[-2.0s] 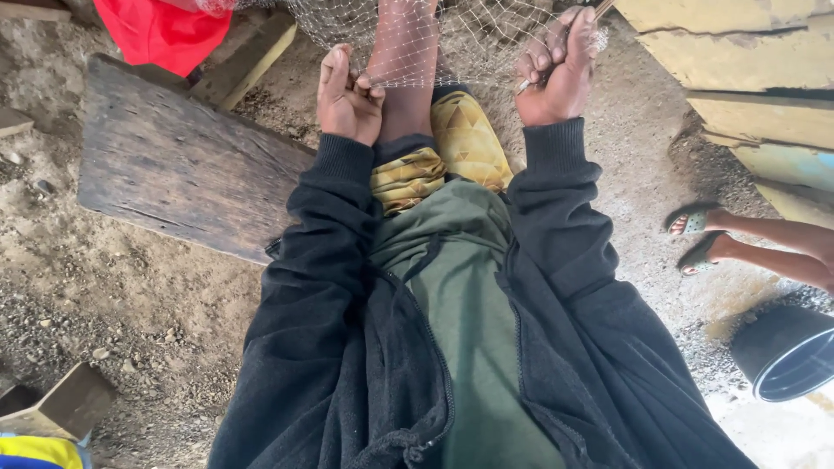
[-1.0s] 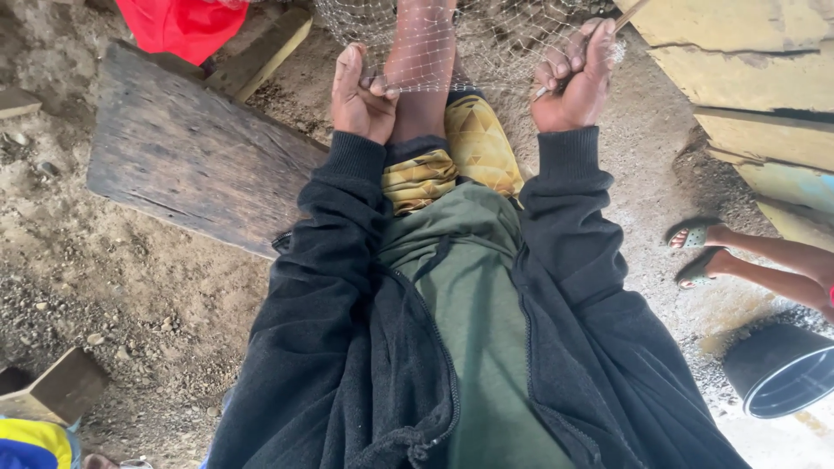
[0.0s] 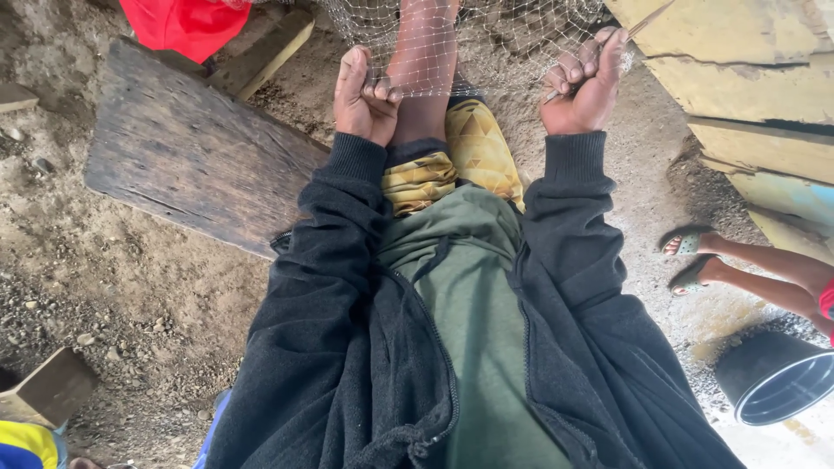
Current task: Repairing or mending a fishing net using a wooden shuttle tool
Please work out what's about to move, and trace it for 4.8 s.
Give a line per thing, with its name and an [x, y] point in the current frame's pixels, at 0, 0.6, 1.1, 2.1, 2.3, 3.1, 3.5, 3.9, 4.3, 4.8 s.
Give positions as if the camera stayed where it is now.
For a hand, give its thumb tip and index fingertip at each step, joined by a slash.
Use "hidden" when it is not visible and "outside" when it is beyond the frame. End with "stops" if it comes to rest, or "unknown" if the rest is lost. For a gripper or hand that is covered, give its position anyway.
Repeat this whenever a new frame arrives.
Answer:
white mesh fishing net: [469, 46] [472, 48] [471, 51] [471, 50] [470, 53] [472, 54] [494, 32] [560, 8] [592, 30] [482, 68]
wooden net shuttle: [635, 29] [634, 31] [629, 33] [629, 34] [627, 34] [628, 33] [649, 35] [672, 62] [677, 92] [644, 63]
left hand: [361, 53]/[364, 55] [361, 54]/[362, 54] [357, 53]/[359, 54] [350, 51]/[356, 52] [352, 52]/[357, 54] [353, 59]/[365, 69] [407, 83]/[423, 78] [429, 53]/[443, 18] [510, 62]/[569, 4] [380, 59]/[392, 60]
right hand: [623, 36]/[596, 67] [622, 39]/[596, 67] [617, 39]/[598, 51] [616, 41]/[593, 52] [613, 41]/[591, 50] [614, 41]/[591, 49] [631, 49]/[612, 60] [659, 73]/[635, 54] [659, 103]/[631, 142] [629, 76]/[605, 86]

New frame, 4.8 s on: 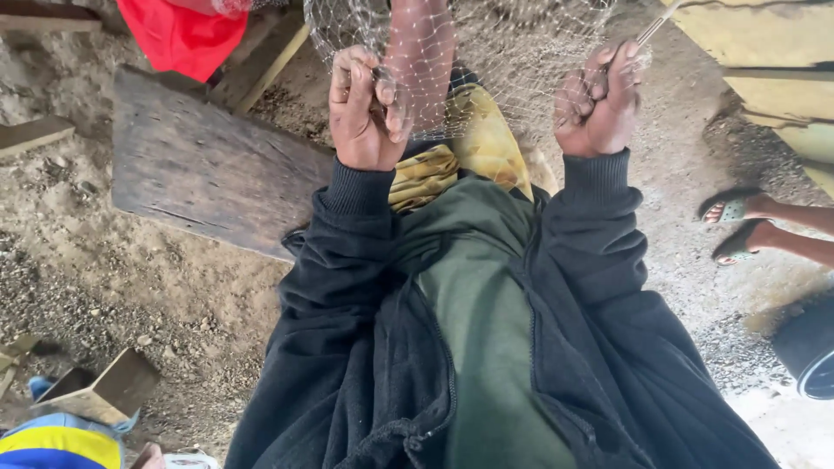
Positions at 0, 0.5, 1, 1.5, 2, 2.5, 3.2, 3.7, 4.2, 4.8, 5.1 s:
white mesh fishing net: [469, 63] [464, 74] [448, 69] [439, 58] [447, 56] [442, 55] [444, 53] [441, 51] [444, 56] [442, 54] [434, 51]
wooden net shuttle: [648, 33] [644, 34] [643, 22] [631, 19] [629, 24] [629, 17] [632, 18] [631, 17] [629, 20] [630, 19] [623, 11]
left hand: [361, 69]/[373, 68] [417, 136]/[417, 99] [389, 107]/[392, 106] [387, 111]/[394, 113] [392, 111]/[400, 118] [378, 98]/[381, 102] [381, 97]/[378, 95] [376, 94]/[378, 99] [381, 98]/[384, 104] [379, 98]/[383, 102] [366, 93]/[372, 99]
right hand: [632, 49]/[607, 63] [630, 48]/[605, 66] [630, 42]/[602, 86] [616, 39]/[594, 74] [616, 39]/[592, 65] [610, 39]/[589, 54] [613, 38]/[592, 52] [612, 38]/[591, 53] [609, 43]/[590, 55] [611, 39]/[591, 51] [605, 32]/[585, 47]

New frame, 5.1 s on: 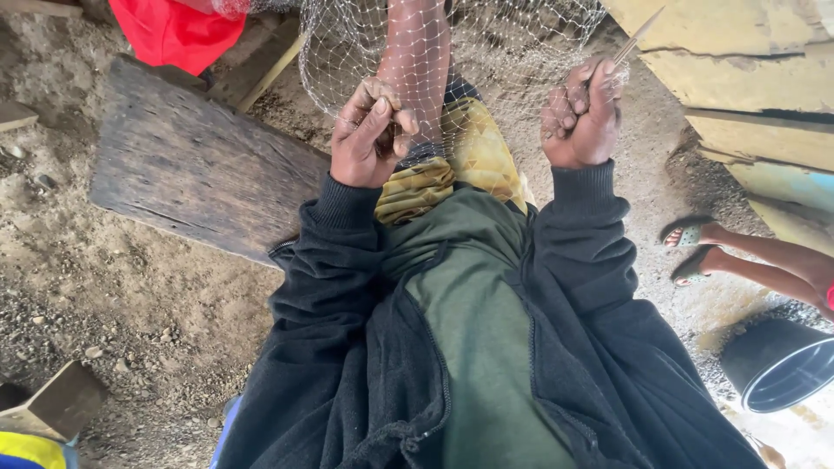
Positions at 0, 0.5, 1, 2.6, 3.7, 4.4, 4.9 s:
white mesh fishing net: [453, 68] [459, 74] [445, 73] [457, 73] [443, 83] [448, 93] [443, 93]
wooden net shuttle: [625, 48] [625, 53] [615, 49] hidden [549, 111] [530, 116] [545, 117]
left hand: [387, 102]/[392, 108] [394, 106]/[400, 114] [375, 97]/[381, 109] [441, 123]/[435, 128] [454, 138]/[434, 110] [455, 141]/[445, 113] [454, 132]/[436, 106]
right hand: [608, 65]/[589, 77] [608, 70]/[586, 83] [598, 70]/[576, 82] [498, 155]/[487, 157] [485, 128]/[503, 118] [491, 131]/[490, 151] [497, 148]/[495, 128]

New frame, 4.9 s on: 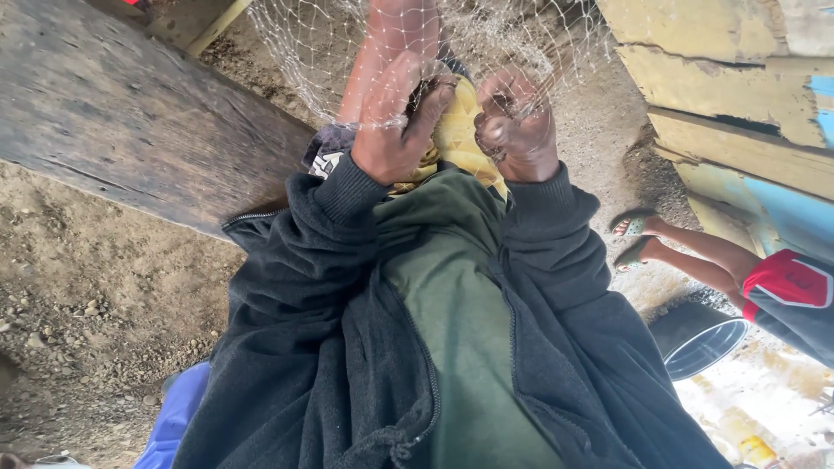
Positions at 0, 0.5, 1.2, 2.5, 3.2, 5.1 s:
wooden net shuttle: [541, 91] [538, 87] [533, 84] [534, 87] [526, 78] [542, 88]
left hand: [445, 98]/[430, 66] [449, 106]/[435, 99] [439, 97]/[423, 80] [443, 95]/[446, 94] [434, 97]/[425, 82] [453, 104]/[449, 101]
right hand: [487, 120]/[487, 99] [464, 102]/[509, 95] [482, 99]/[480, 102] [451, 109]/[497, 110] [470, 110]/[453, 106] [460, 98]/[468, 99]

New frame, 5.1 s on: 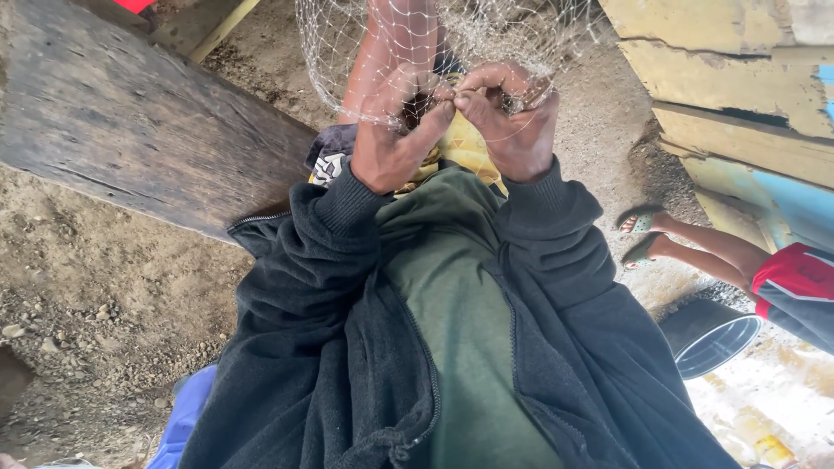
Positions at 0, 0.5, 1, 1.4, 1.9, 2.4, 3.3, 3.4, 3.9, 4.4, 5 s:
white mesh fishing net: [443, 50] [441, 49] [446, 40] [435, 29] [400, 29] [402, 30] [379, 13] [388, 4] [424, 5] [436, 24] outside
wooden net shuttle: [541, 85] [540, 63] [525, 59] [568, 68] [588, 78] [589, 73] [590, 63] [591, 61] [613, 84] [619, 101] [569, 49]
left hand: [450, 103]/[447, 99] [448, 95]/[441, 92] [448, 90]/[438, 105] [323, 28]/[327, 25] [239, 12]/[242, 6] [249, 16]/[252, 11] [225, 21]/[224, 13] [231, 24]/[233, 19] [257, 39]/[253, 30] [242, 58]/[244, 68] outside
right hand: [459, 97]/[467, 98] [459, 93]/[461, 101] [466, 86]/[454, 103] [524, 90]/[507, 81] [543, 84]/[525, 85] [544, 75]/[523, 80] [545, 60]/[520, 61] [552, 55]/[525, 54] [580, 66]/[551, 61] [595, 85]/[565, 77] [532, 34]/[493, 37]

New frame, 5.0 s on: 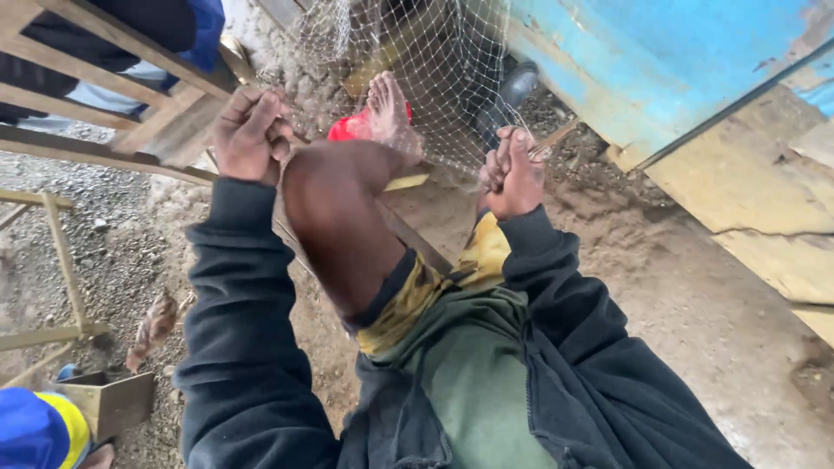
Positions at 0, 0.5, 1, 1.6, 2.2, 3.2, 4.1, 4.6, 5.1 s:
white mesh fishing net: [424, 85] [399, 107] [392, 115] [396, 118] [368, 91] [339, 77] [348, 67] [375, 87] [387, 112]
wooden net shuttle: [553, 138] [504, 122] [494, 137] [470, 133] hidden hidden [427, 187] [439, 189] [435, 192]
left hand: [271, 92]/[273, 96] [292, 115]/[296, 120] [297, 113]/[293, 120] [288, 111]/[288, 117] [442, 146]/[438, 149] [397, 112]/[407, 96] [501, 192]/[505, 193] [512, 194]/[515, 197] [503, 199]/[502, 211]
right hand: [522, 127]/[500, 131] [472, 120]/[457, 131] [465, 139]/[457, 153] [441, 140]/[433, 152] [417, 129]/[415, 133] [452, 123]/[455, 99] [366, 89]/[369, 73] [438, 69]/[430, 71] [440, 97]/[431, 96]

